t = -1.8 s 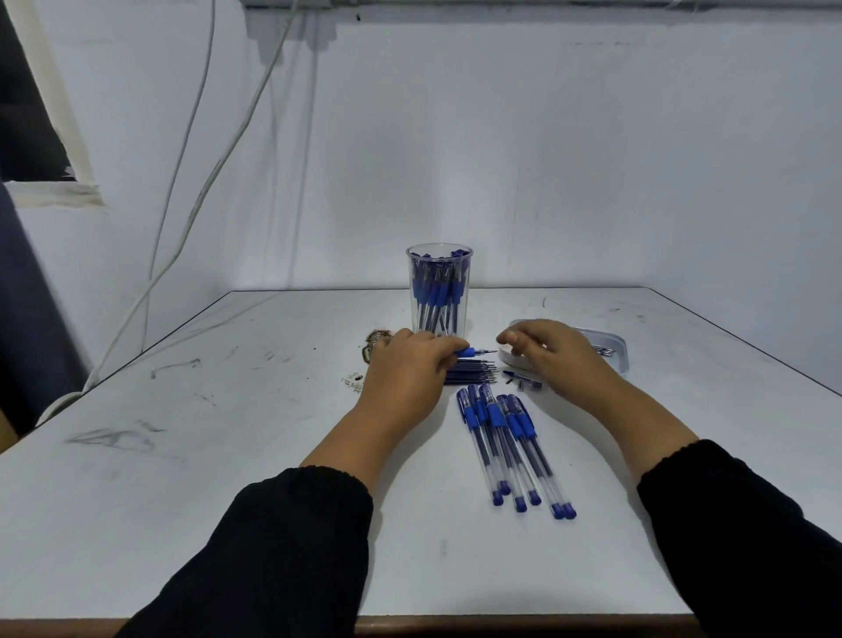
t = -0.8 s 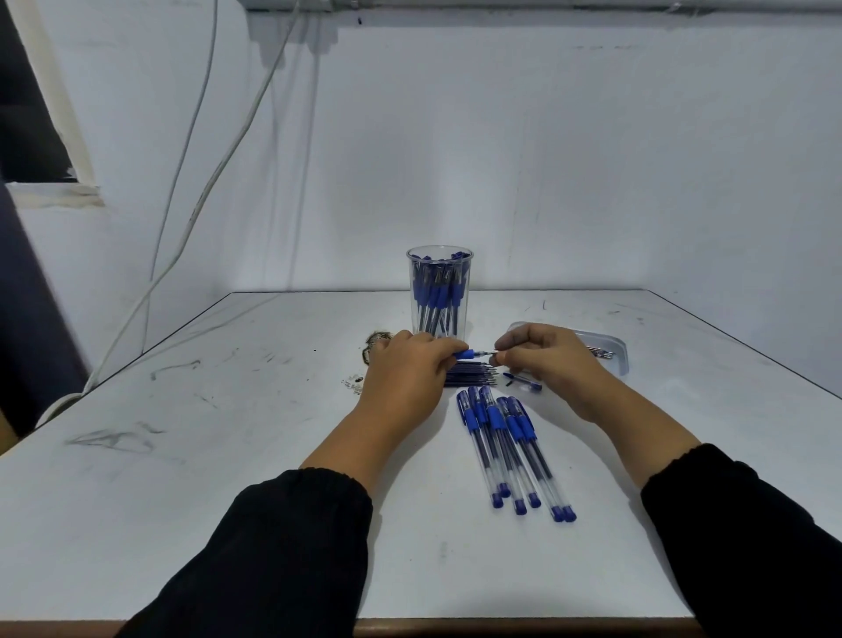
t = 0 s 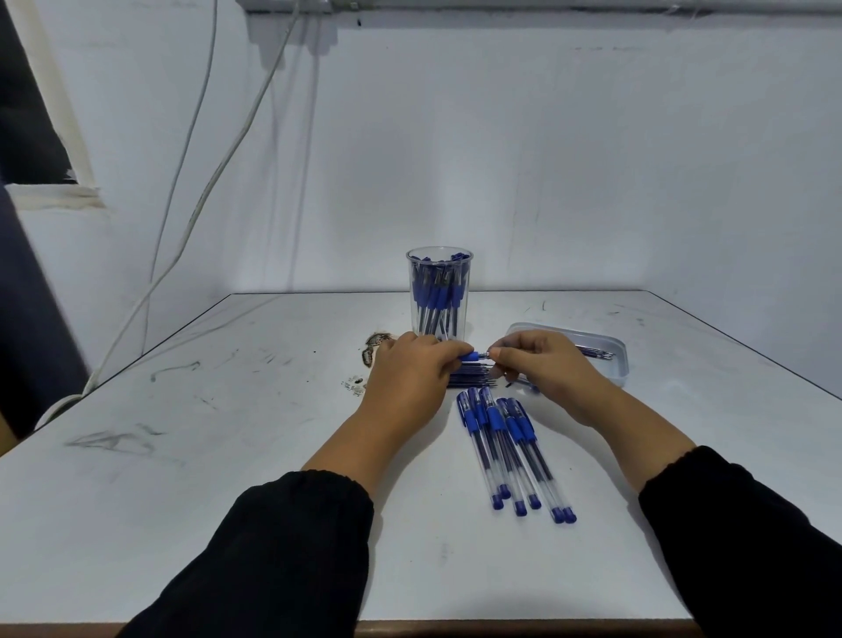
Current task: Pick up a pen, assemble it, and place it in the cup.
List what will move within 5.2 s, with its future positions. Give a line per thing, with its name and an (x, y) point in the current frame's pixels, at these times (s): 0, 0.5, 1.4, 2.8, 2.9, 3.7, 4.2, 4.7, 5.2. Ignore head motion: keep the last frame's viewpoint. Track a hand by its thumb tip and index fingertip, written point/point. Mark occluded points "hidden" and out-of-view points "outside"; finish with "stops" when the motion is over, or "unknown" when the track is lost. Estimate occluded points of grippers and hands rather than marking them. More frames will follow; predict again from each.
blue gel pen: (443, 355) (443, 352) (445, 352) (438, 349) (438, 349) (453, 354) (458, 352) (521, 265) (444, 255)
blue pen cap: (525, 384) (525, 384) (525, 384) (504, 347) (504, 347) (504, 351) (504, 349) (569, 259) (445, 212)
left hand: (454, 350)/(470, 338) (454, 345)/(471, 330) (458, 348)/(474, 331) (449, 342)/(455, 331) (449, 342)/(456, 332) (464, 340)/(464, 345) (469, 337)/(469, 341) (430, 316)/(412, 290) (442, 317)/(401, 279)
right hand: (492, 349)/(486, 355) (491, 346)/(488, 352) (493, 331)/(487, 354) (502, 350)/(495, 346) (502, 350)/(496, 346) (486, 358)/(481, 345) (488, 358)/(482, 342) (554, 262)/(566, 249) (445, 213)/(440, 196)

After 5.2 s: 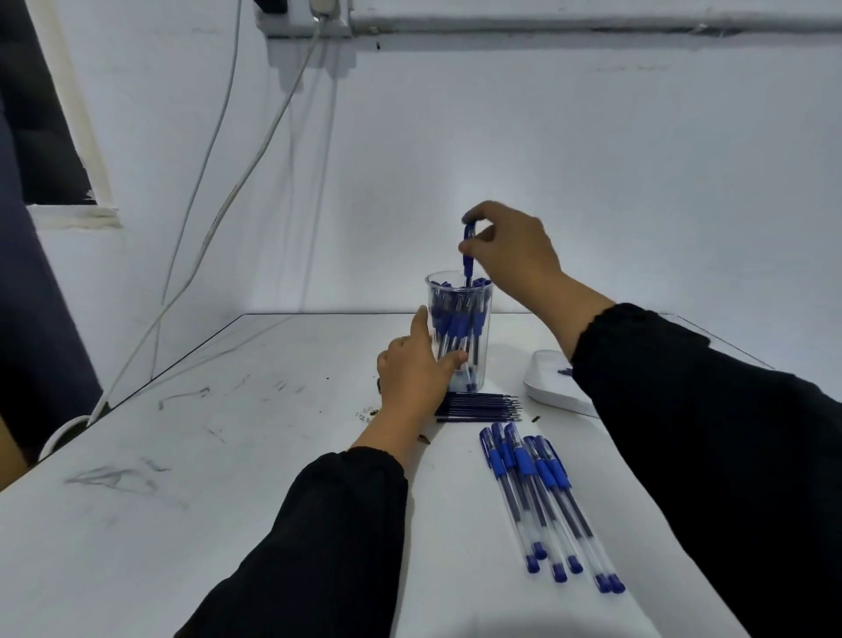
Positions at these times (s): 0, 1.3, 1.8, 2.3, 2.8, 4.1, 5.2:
blue gel pen: (508, 497) (511, 501) (481, 495) (452, 440) (464, 420) (451, 406) (460, 408)
blue pen cap: hidden (499, 444) (483, 441) (480, 424) (520, 410) (556, 427) (556, 427)
small metal pen tip: hidden hidden hidden hidden hidden (500, 390) (521, 404)
left hand: (463, 345)/(420, 304) (497, 434)/(477, 447) (480, 442)/(466, 445) (474, 424)/(457, 437) (517, 414)/(502, 424) (483, 392)/(491, 382) (512, 402)/(510, 393)
right hand: (468, 238)/(463, 219) (544, 427)/(528, 422) (544, 425)/(528, 420) (542, 427)/(528, 420) (525, 417)/(516, 409) (566, 389)/(561, 403) (528, 399)/(524, 406)

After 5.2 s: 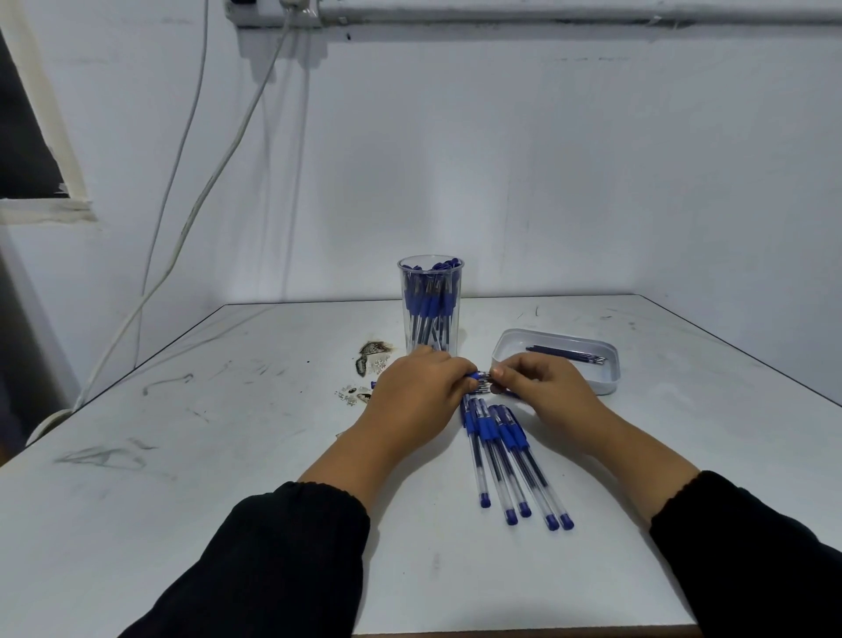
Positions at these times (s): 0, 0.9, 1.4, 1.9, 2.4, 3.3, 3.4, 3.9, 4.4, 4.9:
blue gel pen: (429, 380) (421, 379) (425, 380) (414, 374) (353, 347) (359, 348) (359, 348) (365, 352) stops
small metal pen tip: (487, 376) (513, 394) (515, 397) stops
thin ink refill: hidden hidden (485, 375) (476, 373) (487, 363) (447, 375) (447, 375) (448, 374) hidden hidden
left hand: (476, 373)/(475, 366) (458, 362)/(458, 362) (457, 368)/(467, 364) (449, 368)/(462, 361) (380, 341)/(395, 331) (385, 339)/(399, 330) (387, 339)/(399, 330) (392, 341)/(405, 331) stops
right hand: (491, 370)/(487, 377) (519, 389)/(506, 390) (500, 374)/(495, 363) (507, 372)/(503, 372) (538, 357)/(532, 360) (483, 371)/(481, 367) (485, 372)/(481, 367) (552, 358)/(550, 356) (563, 368)/(555, 372) (560, 370)/(553, 375)

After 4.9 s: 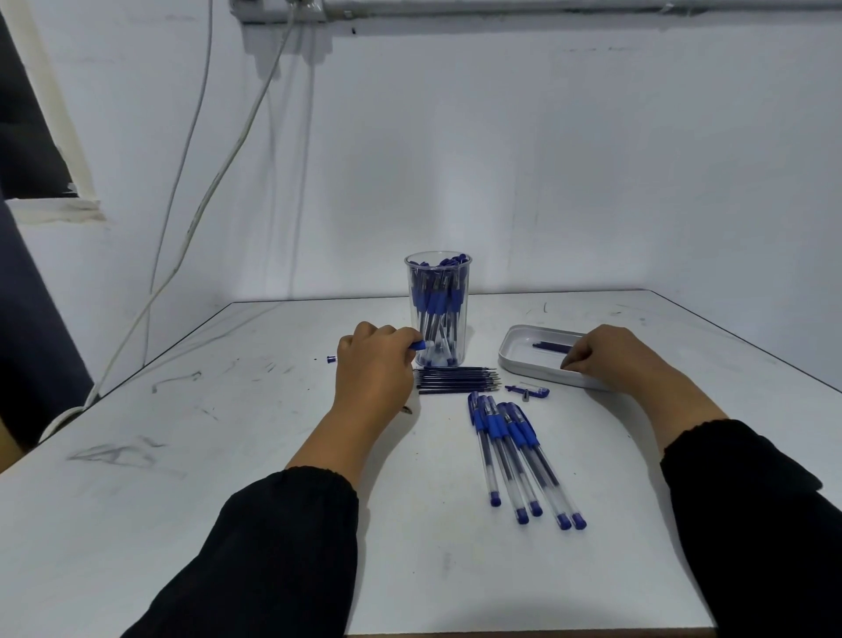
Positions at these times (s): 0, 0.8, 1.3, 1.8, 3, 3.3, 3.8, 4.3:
blue gel pen: (376, 351) (390, 356) (398, 357) (401, 356) (423, 359) stops
small metal pen tip: (526, 397) (526, 397) (526, 397) (526, 397) (526, 397) (526, 395) (503, 353) (489, 359)
thin ink refill: (562, 349) (542, 343) (499, 351) (493, 354) (477, 358) hidden hidden hidden
left hand: (405, 340)/(417, 330) (417, 341)/(429, 330) (426, 343)/(440, 332) (431, 344)/(445, 333) (449, 352)/(463, 340) (444, 350)/(458, 336) (444, 349)/(457, 334) (452, 353)/(466, 339)
right hand: (570, 367)/(562, 372) (551, 346)/(534, 342) (513, 355)/(484, 349) (507, 357)/(481, 349) (492, 345)/(488, 364) (526, 380)/(519, 375) (506, 357)/(508, 350) (493, 368)/(491, 360)

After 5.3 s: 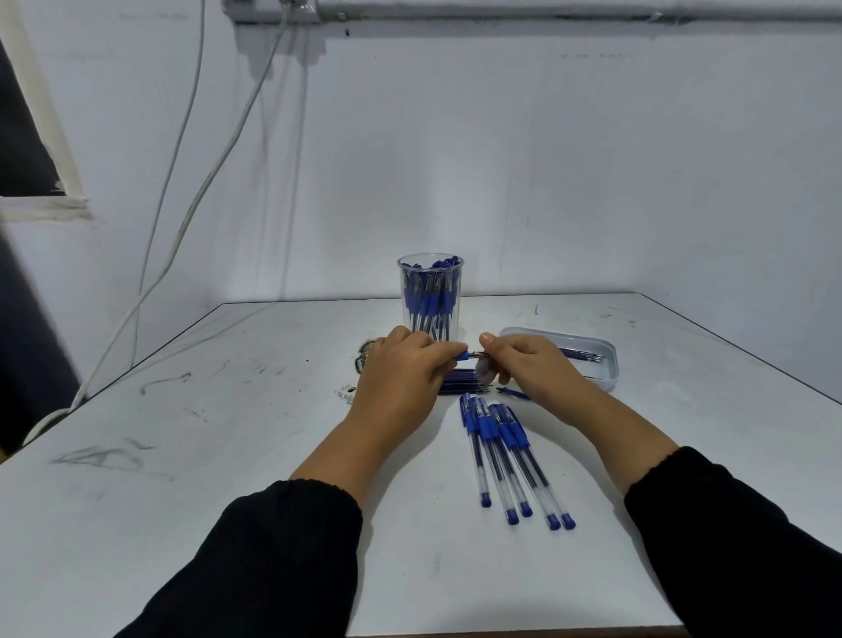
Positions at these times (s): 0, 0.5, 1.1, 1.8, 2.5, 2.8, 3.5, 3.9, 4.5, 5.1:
blue gel pen: (422, 358) (423, 356) (408, 357) (418, 360) (439, 360) (441, 357) (477, 317) (495, 203) (431, 309) hidden
blue pen cap: (516, 392) (516, 392) (517, 391) (498, 354) (492, 359) (494, 356) (528, 301) (533, 174) hidden hidden
left hand: (446, 356)/(458, 340) (445, 357)/(459, 339) (423, 353)/(448, 328) (438, 354)/(450, 341) (450, 348)/(452, 343) (450, 342)/(451, 349) (430, 334)/(430, 329) (441, 322)/(402, 290) (435, 324)/(394, 291) (431, 338)/(429, 331)
right hand: (478, 335)/(471, 362) (475, 348)/(472, 357) (516, 388)/(515, 388) (486, 359)/(481, 351) (478, 364)/(472, 351) (480, 361)/(471, 351) (517, 304)/(528, 289) (531, 180)/(544, 160) (425, 246)/(439, 270) (500, 349)/(491, 346)

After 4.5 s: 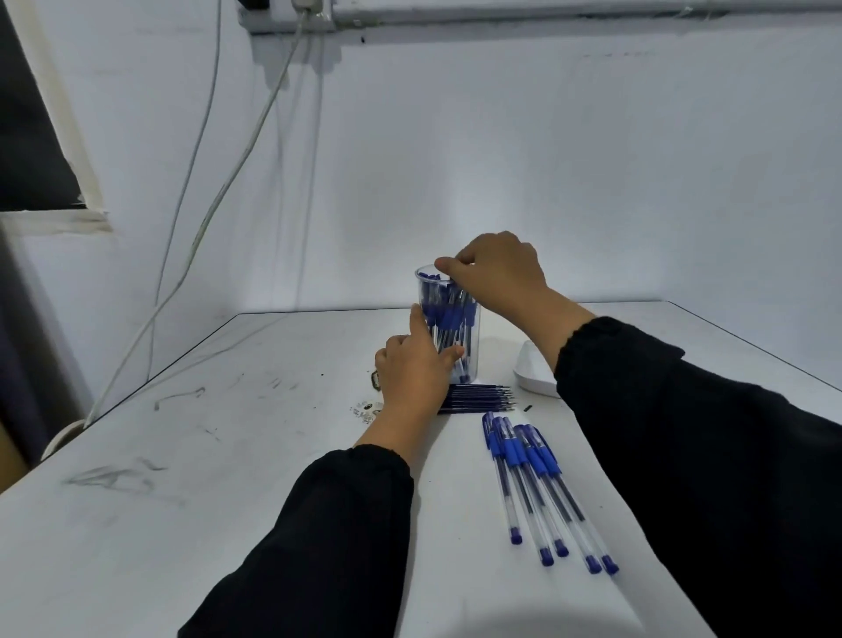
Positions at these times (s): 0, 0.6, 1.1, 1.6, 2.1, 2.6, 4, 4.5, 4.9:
blue gel pen: (525, 492) (525, 492) (524, 489) (494, 476) (454, 411) (463, 411) (455, 399) stops
blue pen cap: hidden hidden (507, 432) (493, 415) (493, 394) (522, 394) (546, 411) stops
left hand: (455, 338)/(412, 303) (452, 353)/(449, 346) (527, 434)/(484, 443) (502, 418)/(476, 433) (484, 391)/(489, 400) (518, 389)/(516, 401) (505, 385)/(511, 379) stops
right hand: (445, 257)/(459, 281) (526, 365)/(515, 362) (532, 409)/(525, 409) (533, 409)/(524, 410) (526, 397)/(515, 388) (519, 400)/(512, 395) (518, 381)/(520, 396) (521, 374)/(513, 391) (520, 378)/(512, 395)

